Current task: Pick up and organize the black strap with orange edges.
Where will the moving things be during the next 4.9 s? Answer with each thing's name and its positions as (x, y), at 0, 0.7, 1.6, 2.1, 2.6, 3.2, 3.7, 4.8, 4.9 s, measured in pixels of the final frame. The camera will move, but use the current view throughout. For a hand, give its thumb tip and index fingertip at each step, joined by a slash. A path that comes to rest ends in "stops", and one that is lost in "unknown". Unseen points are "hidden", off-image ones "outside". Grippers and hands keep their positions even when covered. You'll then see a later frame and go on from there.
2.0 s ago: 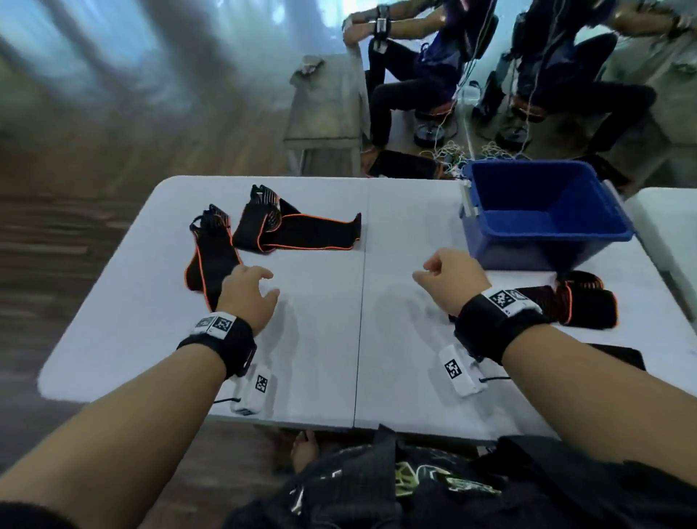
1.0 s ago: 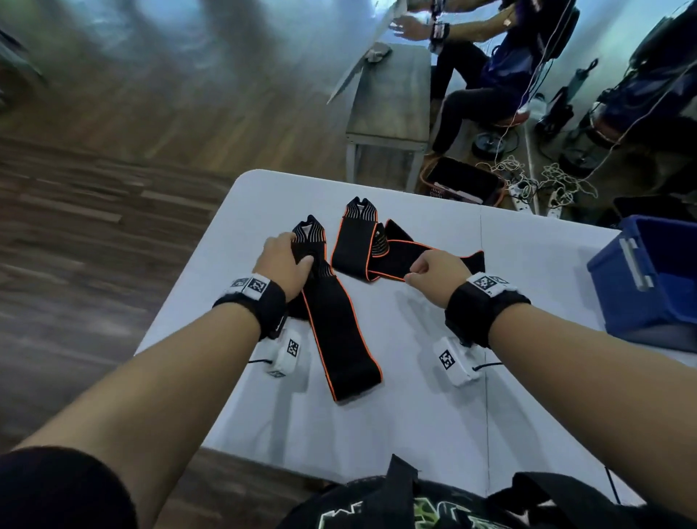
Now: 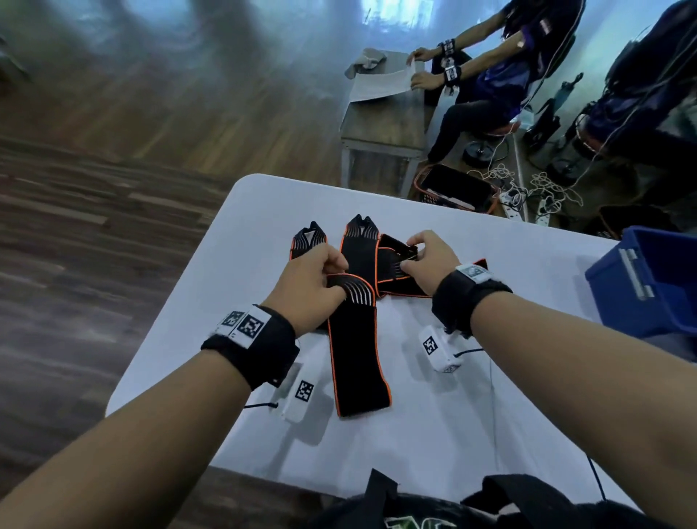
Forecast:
black strap with orange edges: (355, 349) (482, 300) (635, 257) (652, 278) outside (660, 310) (590, 282) (490, 348) (493, 349)
black strap with orange edges: (396, 270) (528, 269) (659, 278) (657, 289) outside (658, 310) (591, 285) (495, 349) (497, 350)
left hand: (339, 289)/(347, 272) (534, 220)/(560, 211) outside outside outside outside (587, 250)/(617, 192) (463, 331)/(458, 319) (465, 338)/(464, 327)
right hand: (404, 264)/(406, 247) (595, 241)/(603, 230) outside outside outside outside (580, 366)/(590, 346) (532, 372)/(531, 367) (529, 375)/(526, 370)

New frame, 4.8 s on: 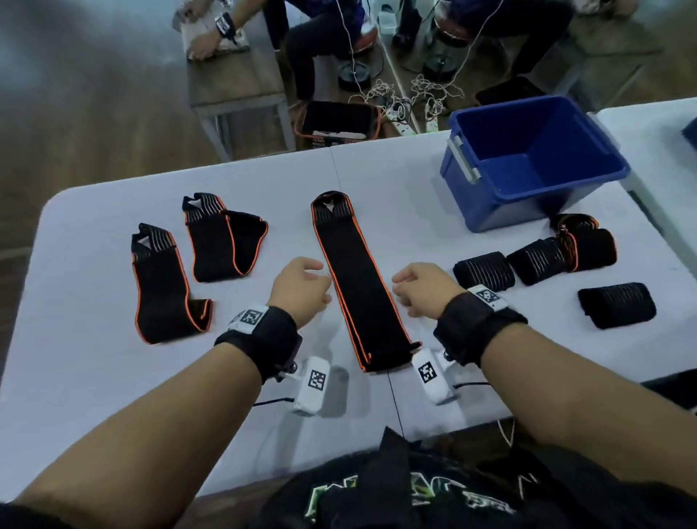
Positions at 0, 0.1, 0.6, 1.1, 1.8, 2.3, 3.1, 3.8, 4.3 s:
left hand: (326, 279)/(322, 268) (329, 285)/(329, 273) (331, 314)/(328, 304) (342, 374)/(344, 348) (359, 360)/(349, 374) (358, 362)/(355, 367) (353, 337)/(352, 349) (365, 372)/(364, 359) (355, 350)/(352, 367)
right hand: (398, 291)/(394, 287) (397, 294)/(391, 292) (400, 318)/(394, 318) (417, 357)/(406, 342) (393, 348)/(416, 368) (396, 355)/(386, 353) (391, 334)/(387, 335) (399, 368)/(393, 357) (388, 345)/(409, 355)

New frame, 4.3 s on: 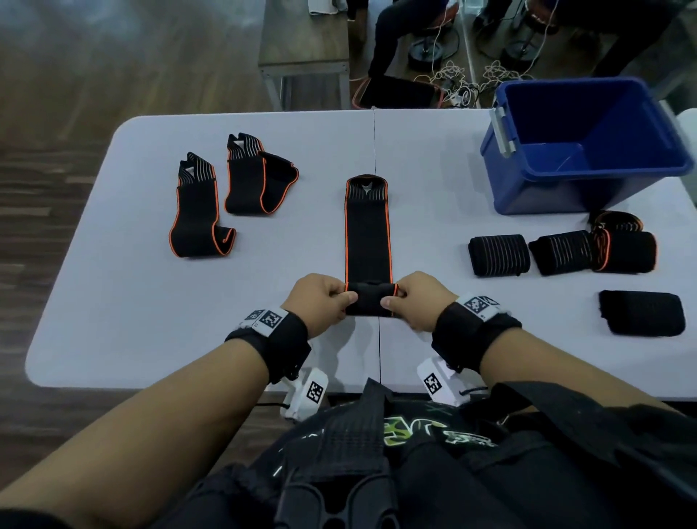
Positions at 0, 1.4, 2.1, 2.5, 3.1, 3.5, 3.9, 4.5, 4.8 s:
black strap with orange edges: (368, 248) (368, 243) (368, 252) (369, 249) (370, 250) (371, 256) (432, 309) (578, 323) (605, 321)
black strap with orange edges: (369, 248) (369, 243) (369, 252) (370, 249) (371, 250) (372, 257) (433, 309) (580, 324) (606, 322)
left hand: (351, 296)/(345, 311) (351, 282)/(346, 296) (357, 271)/(351, 268) (351, 298)/(352, 262) (352, 251)/(345, 275) (352, 255)/(352, 241) (408, 308)/(402, 302) (530, 289)/(514, 289) (509, 263)/(501, 235)
right hand: (384, 299)/(400, 311) (389, 281)/(394, 293) (390, 273)/(394, 263) (402, 282)/(390, 256) (402, 253)/(410, 274) (397, 256)/(393, 256) (441, 309)/(450, 307) (546, 336)/(585, 321) (566, 329)/(611, 319)

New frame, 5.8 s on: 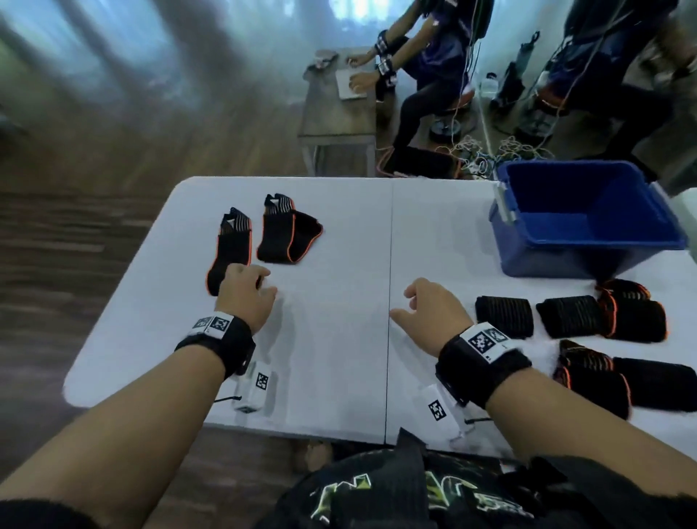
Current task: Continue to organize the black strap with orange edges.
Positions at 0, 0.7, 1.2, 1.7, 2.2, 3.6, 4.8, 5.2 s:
black strap with orange edges: (231, 250) (247, 286) (268, 311) (251, 312) (252, 295) (393, 159) (408, 193) (419, 194)
black strap with orange edges: (285, 232) (285, 232) (283, 236) (287, 239) (291, 223) (410, 163) (433, 186) (425, 187)
left hand: (275, 288)/(269, 281) (243, 306)/(246, 301) (238, 257)/(242, 247) (216, 269)/(220, 268) (232, 235)/(236, 231) (397, 2)/outside (374, 57)/(383, 37) (410, 125)/(419, 68)
right hand: (393, 308)/(408, 295) (304, 256)/(317, 246) (265, 203)/(274, 197) (261, 210)/(275, 213) (290, 189)/(299, 188) (444, 22)/outside (426, 87)/(434, 44) (437, 128)/(443, 71)

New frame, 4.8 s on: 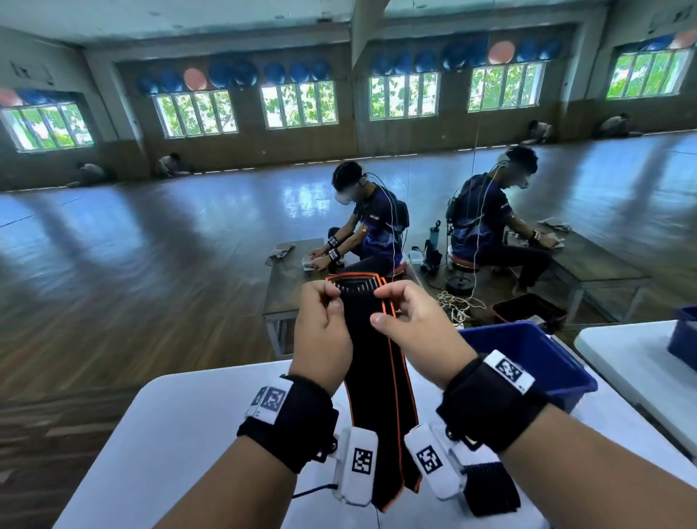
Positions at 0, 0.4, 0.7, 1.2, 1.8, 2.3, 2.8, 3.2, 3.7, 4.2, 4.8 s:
black strap with orange edges: (374, 382) (381, 382) (376, 396) (366, 464) (372, 500) (373, 491) (370, 485) (372, 484) (375, 498) (374, 494) (374, 489)
black strap with orange edges: (392, 382) (385, 382) (379, 396) (369, 464) (374, 501) (375, 491) (371, 485) (373, 484) (376, 498) (375, 494) (375, 489)
left hand: (334, 301)/(339, 292) (366, 343)/(365, 308) (354, 347)/(357, 313) (343, 401)/(348, 373) (354, 444)/(352, 412) (350, 477)/(337, 487) outside outside outside outside outside
right hand: (372, 319)/(372, 296) (385, 342)/(381, 306) (379, 359)/(378, 345) outside/(370, 507) outside outside outside outside outside outside outside

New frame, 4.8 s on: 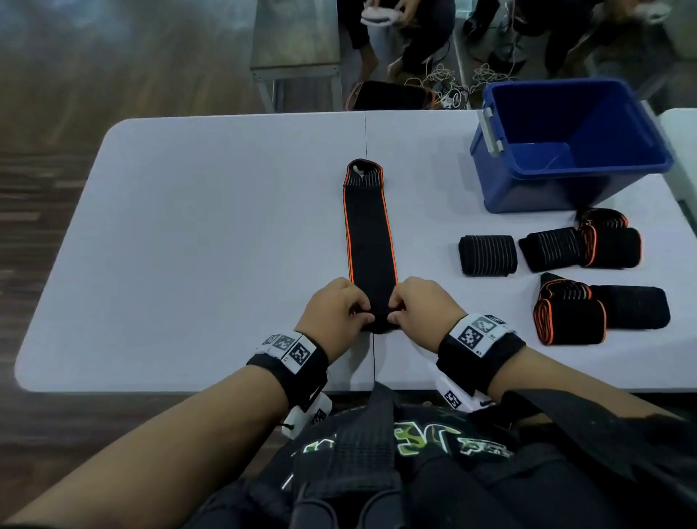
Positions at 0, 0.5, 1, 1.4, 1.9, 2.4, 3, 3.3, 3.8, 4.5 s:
left hand: (368, 317)/(365, 313) (374, 336)/(362, 326) (361, 327)/(362, 318) (358, 285)/(356, 280) (361, 279)/(349, 292) (366, 277)/(353, 282) (360, 281)/(350, 296) (360, 263)/(338, 283) (360, 262)/(355, 254) (358, 254)/(349, 279)
right hand: (391, 313)/(392, 309) (387, 331)/(393, 316) (403, 326)/(398, 319) (391, 282)/(393, 284) (386, 279)/(399, 291) (392, 274)/(393, 280) (382, 285)/(392, 289) (383, 271)/(401, 259) (375, 278)/(388, 265) (392, 251)/(403, 280)

